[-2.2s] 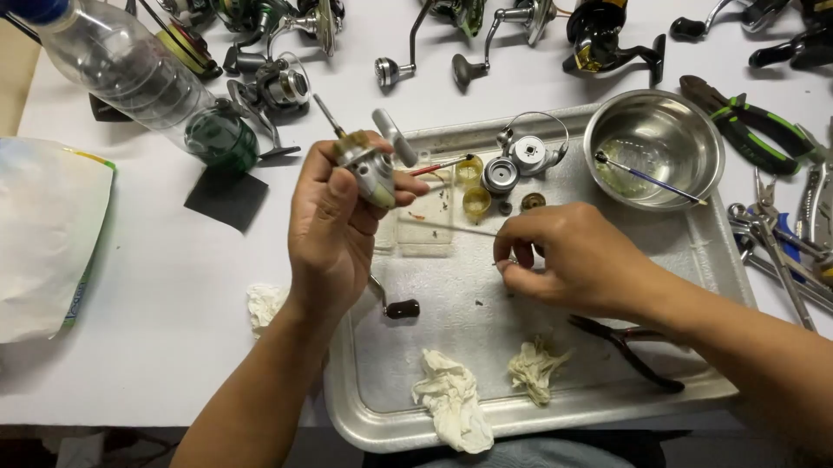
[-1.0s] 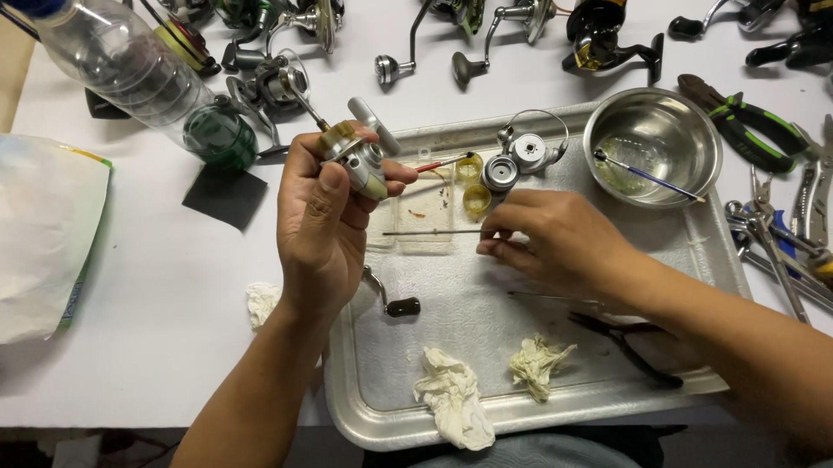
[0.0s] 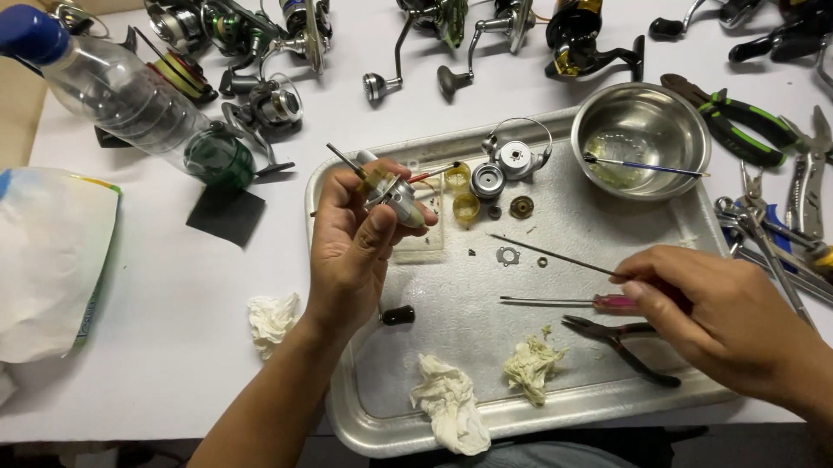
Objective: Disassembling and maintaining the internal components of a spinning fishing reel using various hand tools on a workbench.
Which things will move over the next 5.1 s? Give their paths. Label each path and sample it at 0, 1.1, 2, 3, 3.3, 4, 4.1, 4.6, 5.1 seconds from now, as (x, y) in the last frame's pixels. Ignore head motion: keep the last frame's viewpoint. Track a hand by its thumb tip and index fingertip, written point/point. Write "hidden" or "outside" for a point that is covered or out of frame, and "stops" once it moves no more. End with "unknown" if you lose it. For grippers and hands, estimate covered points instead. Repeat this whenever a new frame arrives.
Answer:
silver spinning reel body: (392, 194) (416, 213) (424, 209) (415, 207) (421, 210) (426, 213) stops
long screwdriver with yellowish and red handle: (592, 268) (680, 265) (729, 274) (566, 297) (565, 295) (563, 300) (561, 301) (545, 301) (563, 296)
small cream reel end cap: (414, 217) hidden hidden (438, 225) (446, 226) hidden hidden hidden hidden
left hand: (382, 210)/(370, 198) (415, 230)/(400, 205) (422, 225)/(411, 191) (406, 214)/(396, 201) (414, 219)/(400, 205) (419, 229)/(413, 201) (425, 230)/(416, 202) (427, 226)/(410, 211) (426, 221)/(411, 214)
right hand: (635, 291)/(621, 280) (701, 290)/(690, 284) (753, 307)/(742, 305) (616, 330)/(605, 312) (607, 323)/(597, 309) (610, 317)/(588, 320) (606, 319)/(583, 327) (581, 336)/(571, 327) (595, 331)/(609, 326)

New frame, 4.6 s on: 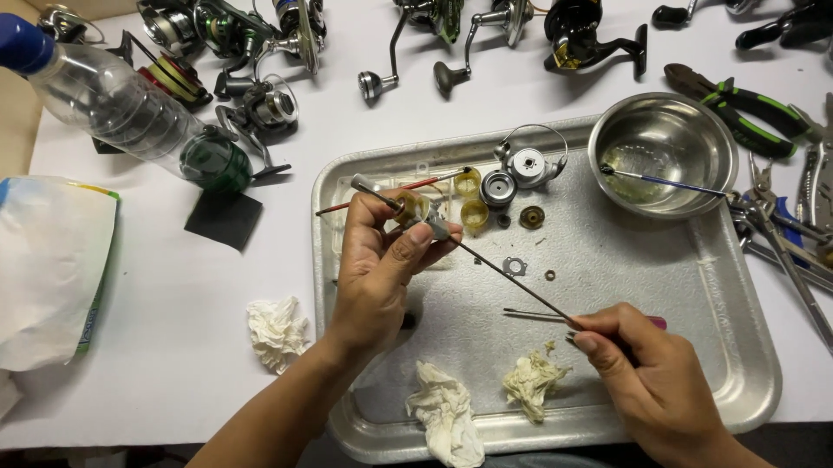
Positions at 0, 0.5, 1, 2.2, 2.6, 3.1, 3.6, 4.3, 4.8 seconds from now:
silver spinning reel body: (424, 217) (423, 218) (429, 223) (439, 227) (442, 230) (445, 233) (446, 237) (425, 225) (426, 222)
long screwdriver with yellowish and red handle: (547, 303) (564, 300) (581, 295) (570, 292) (571, 293) (564, 296) (557, 298) (555, 332) (528, 357)
left hand: (423, 231)/(405, 215) (421, 226)/(406, 218) (434, 237)/(413, 222) (447, 246)/(430, 225) (450, 250)/(433, 224) (455, 252)/(438, 226) (461, 254)/(442, 226) (414, 238)/(422, 202) (411, 233)/(414, 204)
right hand: (584, 339)/(573, 329) (597, 335)/(612, 329) (606, 318)/(631, 310) (599, 306)/(596, 300) (597, 307)/(609, 306) (587, 310)/(600, 313) (582, 308)/(585, 307) (586, 345)/(590, 331) (561, 355)/(558, 350)

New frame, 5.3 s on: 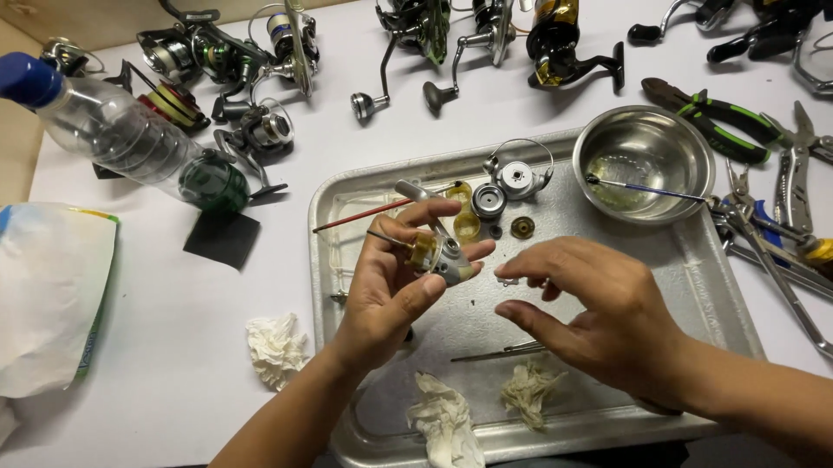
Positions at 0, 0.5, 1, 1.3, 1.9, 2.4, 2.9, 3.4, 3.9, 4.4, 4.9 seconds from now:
silver spinning reel body: (440, 256) (455, 263) (460, 267) (449, 260) (444, 258) (469, 289) (458, 282) (417, 233) (419, 227) (420, 230) (450, 260)
pink-handled screwdriver: (527, 344) (527, 344) (527, 344) (527, 344) (527, 344) (527, 344) (527, 344) (568, 333) (575, 328) (576, 319) (581, 303)
small cream reel end cap: (465, 270) (485, 267) (490, 270) (497, 242) (491, 283) stops
left hand: (437, 282)/(422, 248) (460, 291)/(431, 259) (465, 296)/(438, 261) (455, 292)/(423, 255) (439, 287)/(415, 251) (437, 296)/(471, 260) (427, 283)/(465, 247) (371, 226)/(404, 208) (391, 242)/(398, 216) (396, 234)/(396, 211) (422, 259)/(429, 235)
right hand: (498, 309)/(505, 277) (475, 274)/(491, 265) (477, 278)/(495, 271) (487, 263)/(512, 273) (558, 247)/(561, 238) (516, 284)/(502, 230) (551, 274)/(541, 244) (595, 331)/(590, 313) (625, 325)/(609, 305) (618, 320)/(616, 314) (667, 312)/(628, 290)

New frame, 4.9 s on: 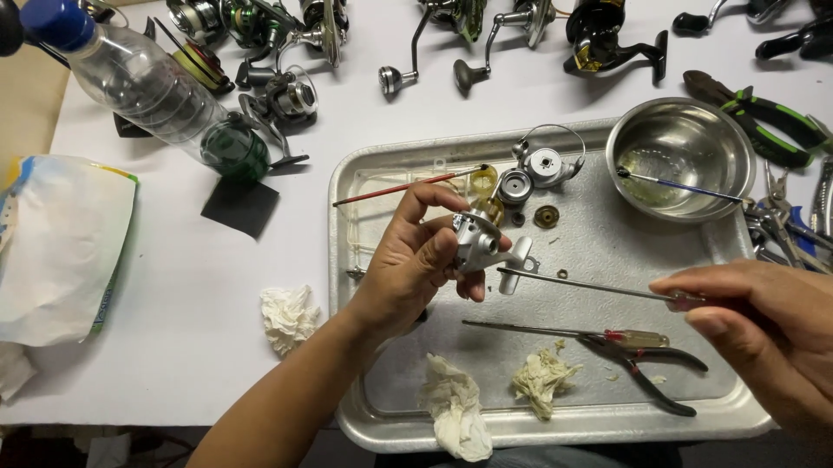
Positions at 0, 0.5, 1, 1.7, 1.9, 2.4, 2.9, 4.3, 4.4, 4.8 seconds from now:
silver spinning reel body: (479, 242) (487, 250) (472, 237) (455, 228) (457, 229) (471, 238) (481, 245) stops
long screwdriver with yellowish and red handle: (573, 333) (573, 333) (573, 333) (573, 333) (610, 328) (613, 337) (633, 317) (621, 302) (622, 295) (627, 283)
pink-handled screwdriver: (625, 292) (606, 295) (633, 287) (650, 309) (628, 312) stops
left hand: (452, 239)/(459, 215) (466, 254)/(470, 226) (446, 234)/(452, 209) (425, 224)/(430, 198) (428, 227)/(432, 201) (452, 243)/(442, 216) (463, 256)/(451, 229) (465, 251)/(463, 225) stops
right hand: (703, 311)/(660, 287) (673, 311)/(639, 286) (689, 290)/(662, 285) (660, 321)/(656, 297) (626, 351)/(627, 330) (654, 342)/(655, 343) (719, 328)/(679, 306) (697, 321)/(689, 274) (717, 302)/(699, 268) (714, 300)/(734, 259)

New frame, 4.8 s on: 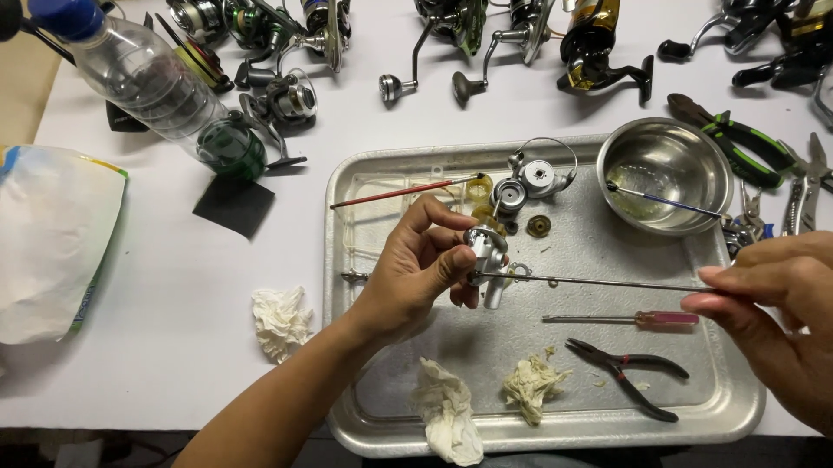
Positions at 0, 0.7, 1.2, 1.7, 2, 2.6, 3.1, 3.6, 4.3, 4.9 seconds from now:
long screwdriver with yellowish and red handle: (638, 285) (625, 284) (622, 280) (609, 274) (618, 264) (591, 256) (596, 271) (598, 271) (593, 272) (589, 271)
left hand: (469, 256)/(465, 234) (469, 255)/(462, 232) (473, 254)/(466, 231) (474, 249)/(464, 226) (473, 248)/(462, 225) (463, 234)/(460, 221) (469, 237)/(462, 226) (471, 241)/(465, 227) (479, 250)/(468, 232) (483, 253)/(470, 233)
right hand: (699, 310)/(718, 272) (682, 291)/(668, 268) (640, 293)/(658, 270) (638, 281)/(650, 270) (648, 270)/(659, 275) (626, 262)/(615, 260) (634, 269)/(626, 275) (637, 271)/(625, 272) (615, 272)/(624, 269) (608, 275)/(620, 271)

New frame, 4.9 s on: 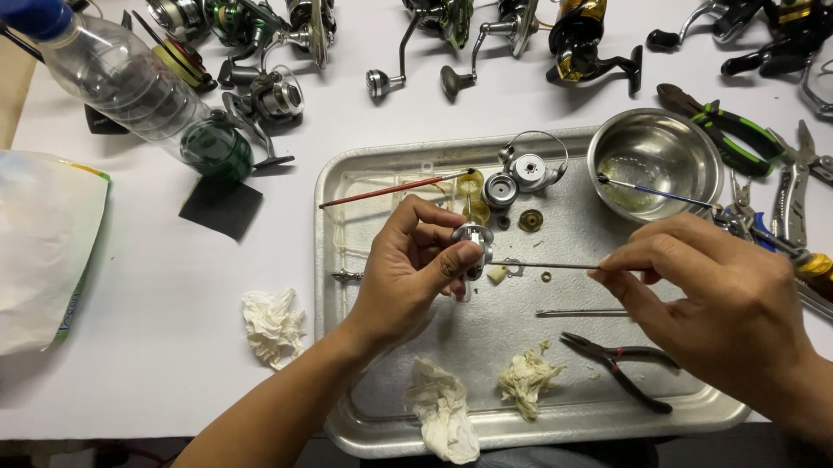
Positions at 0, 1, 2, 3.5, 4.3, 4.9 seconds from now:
silver spinning reel body: (472, 248) (453, 253) (450, 252) (414, 211) (488, 257) (499, 268)
long screwdriver with yellowish and red handle: (579, 266) (461, 220) (446, 220) (528, 309) (527, 343) (523, 344)
left hand: (472, 251)/(459, 231) (443, 220)/(435, 221) (439, 212)/(430, 210) (392, 201)/(394, 182) (485, 289)/(478, 220) (489, 288)/(478, 245)
right hand: (598, 270)/(611, 266) (464, 240)/(448, 228) (458, 233)/(462, 223) (554, 313)/(540, 300) (545, 335)/(547, 315) (507, 308)/(514, 254)

